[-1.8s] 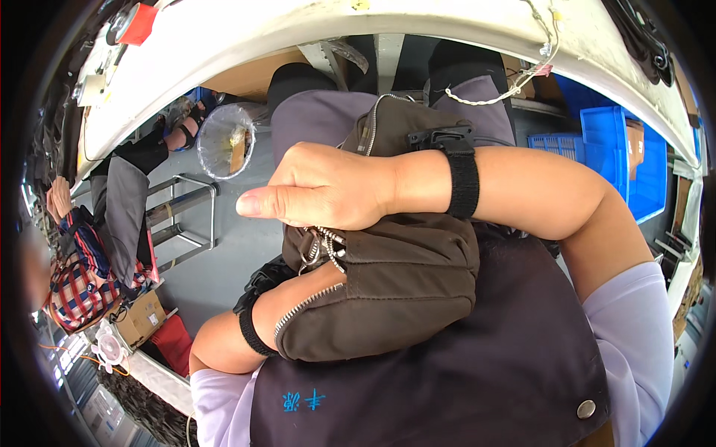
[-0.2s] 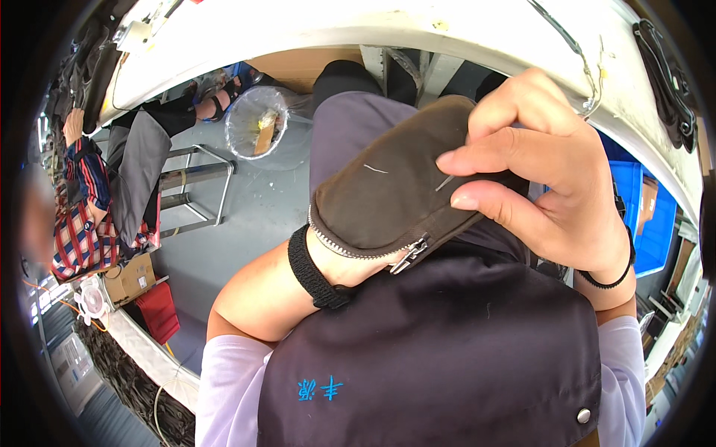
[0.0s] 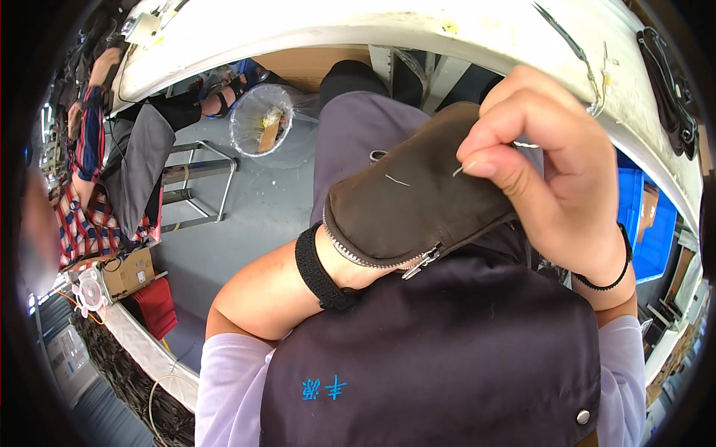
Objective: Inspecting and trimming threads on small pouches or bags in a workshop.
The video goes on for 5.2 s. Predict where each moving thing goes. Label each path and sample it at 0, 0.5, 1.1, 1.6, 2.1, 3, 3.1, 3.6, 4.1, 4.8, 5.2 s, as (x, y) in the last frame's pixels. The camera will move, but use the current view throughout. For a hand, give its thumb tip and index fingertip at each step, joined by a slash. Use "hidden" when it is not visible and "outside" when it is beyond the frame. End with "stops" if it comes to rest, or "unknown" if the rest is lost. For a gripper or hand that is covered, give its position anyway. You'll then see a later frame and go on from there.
dark brown zippered pouch: (420, 192) (409, 198) (405, 221) (403, 221) (404, 223) (409, 223) (410, 225) (407, 226) hidden hidden hidden
short white thread scrap: (397, 180) (450, 158) hidden hidden hidden hidden hidden hidden hidden hidden hidden
left hand: (495, 211)/(504, 144) (477, 205)/(491, 141) (409, 197)/(450, 221) (400, 203)/(443, 224) (394, 196)/(437, 213) (380, 193)/(427, 206) (383, 195)/(430, 208) (366, 214)/(414, 224) unknown
right hand: (465, 169)/(480, 160) (467, 139)/(479, 138) (567, 190)/(557, 154) (508, 231)/(513, 219) (524, 212)/(534, 201) (549, 242)/(553, 233) (564, 272)/(566, 263) (500, 252)/(496, 227) (514, 238)/(500, 227) (509, 252)/(511, 235) (525, 187)/(533, 186)

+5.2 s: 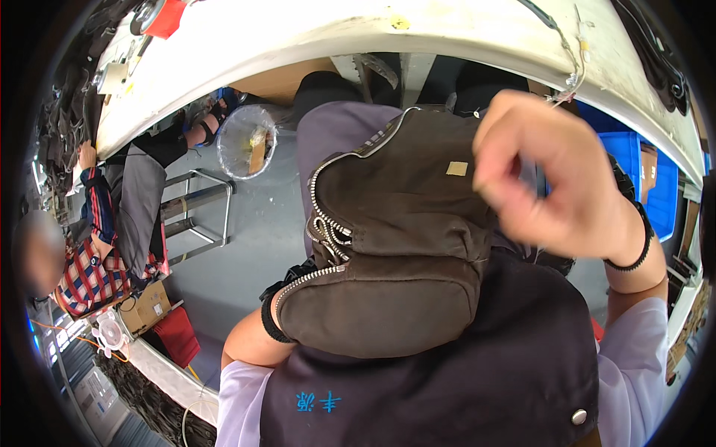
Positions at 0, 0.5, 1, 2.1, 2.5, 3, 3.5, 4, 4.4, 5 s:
dark brown zippered pouch: hidden hidden hidden (377, 242) (392, 232) (396, 204) (387, 196) (370, 197) (377, 191) (356, 200)
right hand: (498, 190)/(506, 189) (483, 267)/(472, 245) (563, 225)/(565, 253) (426, 310)/(458, 257) (416, 308)/(458, 258) (425, 285)/(449, 228) (459, 246)/(445, 218) (447, 212)/(447, 206) (497, 218)/(504, 212) (485, 121)/(475, 78)

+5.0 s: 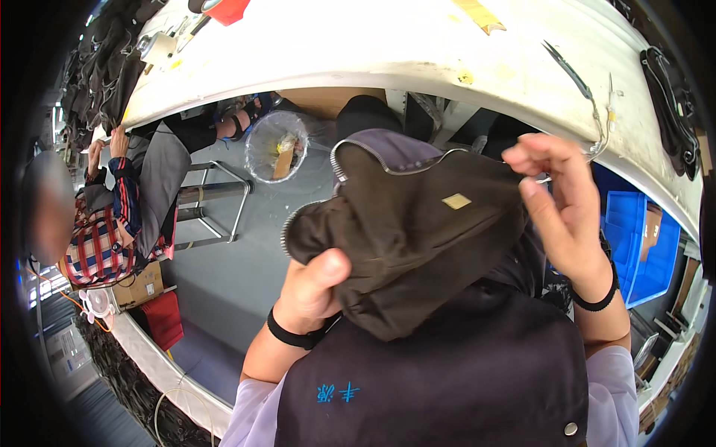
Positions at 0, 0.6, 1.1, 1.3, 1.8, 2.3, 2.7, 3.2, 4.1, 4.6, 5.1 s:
dark brown zippered pouch: (408, 235) (398, 235) (401, 232) (409, 244) (381, 265) (348, 264) (358, 219) (409, 178) (429, 180) (413, 204) (418, 210)
left hand: (334, 264)/(368, 206) (304, 219)/(342, 183) (305, 221)/(346, 190) (291, 224)/(306, 208) (319, 220)/(351, 212) (289, 259)/(316, 193) (281, 180)/(336, 146) (350, 235)/(336, 184) (379, 241)/(352, 226) (303, 198)/(317, 197) (376, 222)/(426, 175)
right hand: (523, 185)/(523, 150) (481, 196)/(491, 191) (493, 187)/(501, 180) (497, 251)/(510, 231) (477, 248)/(476, 232) (474, 309)/(462, 220) (413, 308)/(379, 232) (484, 174)/(487, 160) (500, 153)/(480, 138) (495, 141)/(469, 156) (476, 167)/(460, 179)

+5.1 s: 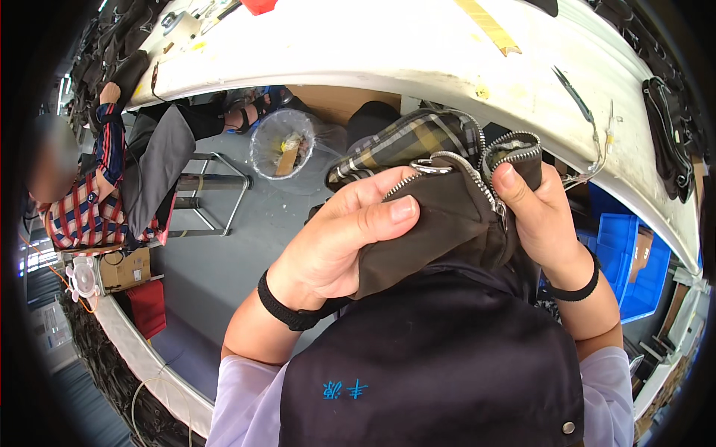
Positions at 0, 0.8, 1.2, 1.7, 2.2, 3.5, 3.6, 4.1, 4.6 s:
dark brown zippered pouch: (442, 201) (445, 162) (440, 145) (435, 126) (410, 117) (414, 115) (414, 115) (425, 117) (422, 118)
left hand: (415, 200)/(448, 172) (439, 176)/(476, 186) (431, 159)/(468, 171) (434, 138)/(468, 139) (428, 118)/(456, 131) (428, 114)/(459, 128) (424, 113)/(458, 124) (426, 116)/(463, 130) (432, 118)/(464, 133)
right hand: (496, 167)/(478, 179) (506, 225)/(538, 175) (583, 196)/(563, 205) (490, 204)/(504, 152) (459, 157)/(465, 126) (523, 119)/(533, 131) (551, 159)/(548, 166) (509, 155)/(519, 121) (497, 136)/(505, 92)

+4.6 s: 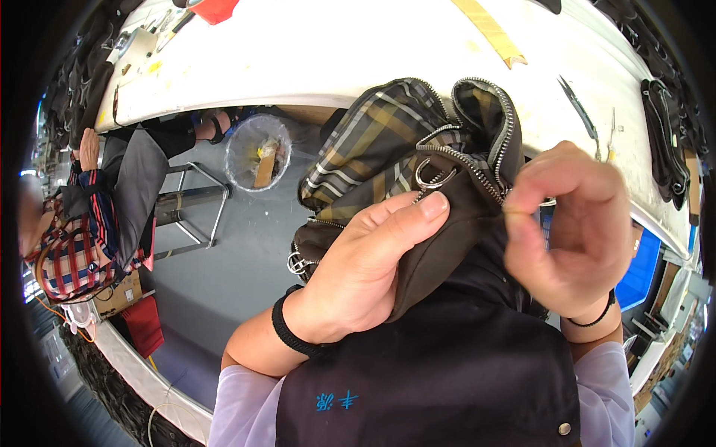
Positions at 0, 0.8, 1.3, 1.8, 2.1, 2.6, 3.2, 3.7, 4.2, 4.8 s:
dark brown zippered pouch: (420, 181) (390, 224) (390, 245) (394, 255) (402, 286) (398, 280) (384, 270) (393, 268) (406, 265) (402, 275)
left hand: (434, 186)/(468, 195) (471, 325)/(462, 304) (469, 335)/(455, 316) (464, 343)/(457, 311) (453, 368)/(467, 291) (421, 325)/(431, 294) (424, 342)/(427, 314) (421, 344)/(424, 315) (439, 326)/(435, 279) (443, 315)/(443, 279)
right hand: (510, 216)/(532, 172) (479, 254)/(484, 254) (486, 245)/(509, 243) (481, 253)/(496, 271) (501, 277)/(508, 290) (452, 322)/(484, 316) (447, 334)/(480, 323) (444, 337)/(477, 329) (437, 361)/(485, 319) (445, 347)/(464, 340)

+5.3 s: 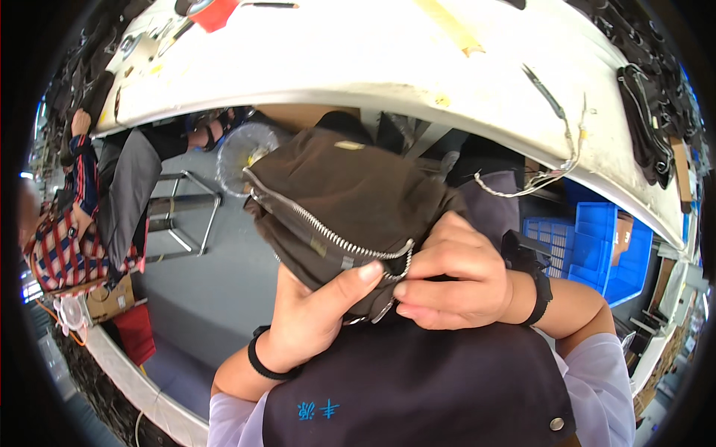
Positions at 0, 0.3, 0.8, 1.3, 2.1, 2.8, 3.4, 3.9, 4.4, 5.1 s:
dark brown zippered pouch: (352, 218) (387, 222) (351, 223) (348, 237) (345, 237) (344, 243) (343, 242) (343, 241) (351, 244) (377, 238)
corded needle-tip thread burner: (583, 125) (583, 125) (583, 125) (615, 242) (504, 380) (468, 389) (485, 398) (523, 347) (534, 290) (534, 288)
left hand: (370, 264)/(372, 224) (384, 265)/(386, 224) (384, 282)/(371, 235) (389, 277)/(375, 233) (401, 286)/(390, 251) (390, 280)/(374, 241) (388, 280)/(370, 238) (391, 288)/(368, 241) (383, 288)/(369, 244) (404, 308)/(401, 258)
right hand: (402, 304)/(403, 294) (515, 171)/(513, 160) (583, 103)/(585, 93) (631, 265)/(587, 187) (462, 408)/(455, 343) (427, 398)/(436, 349) (442, 412)/(448, 363) (492, 372)/(467, 331) (502, 303)/(475, 307) (531, 302)/(486, 295)

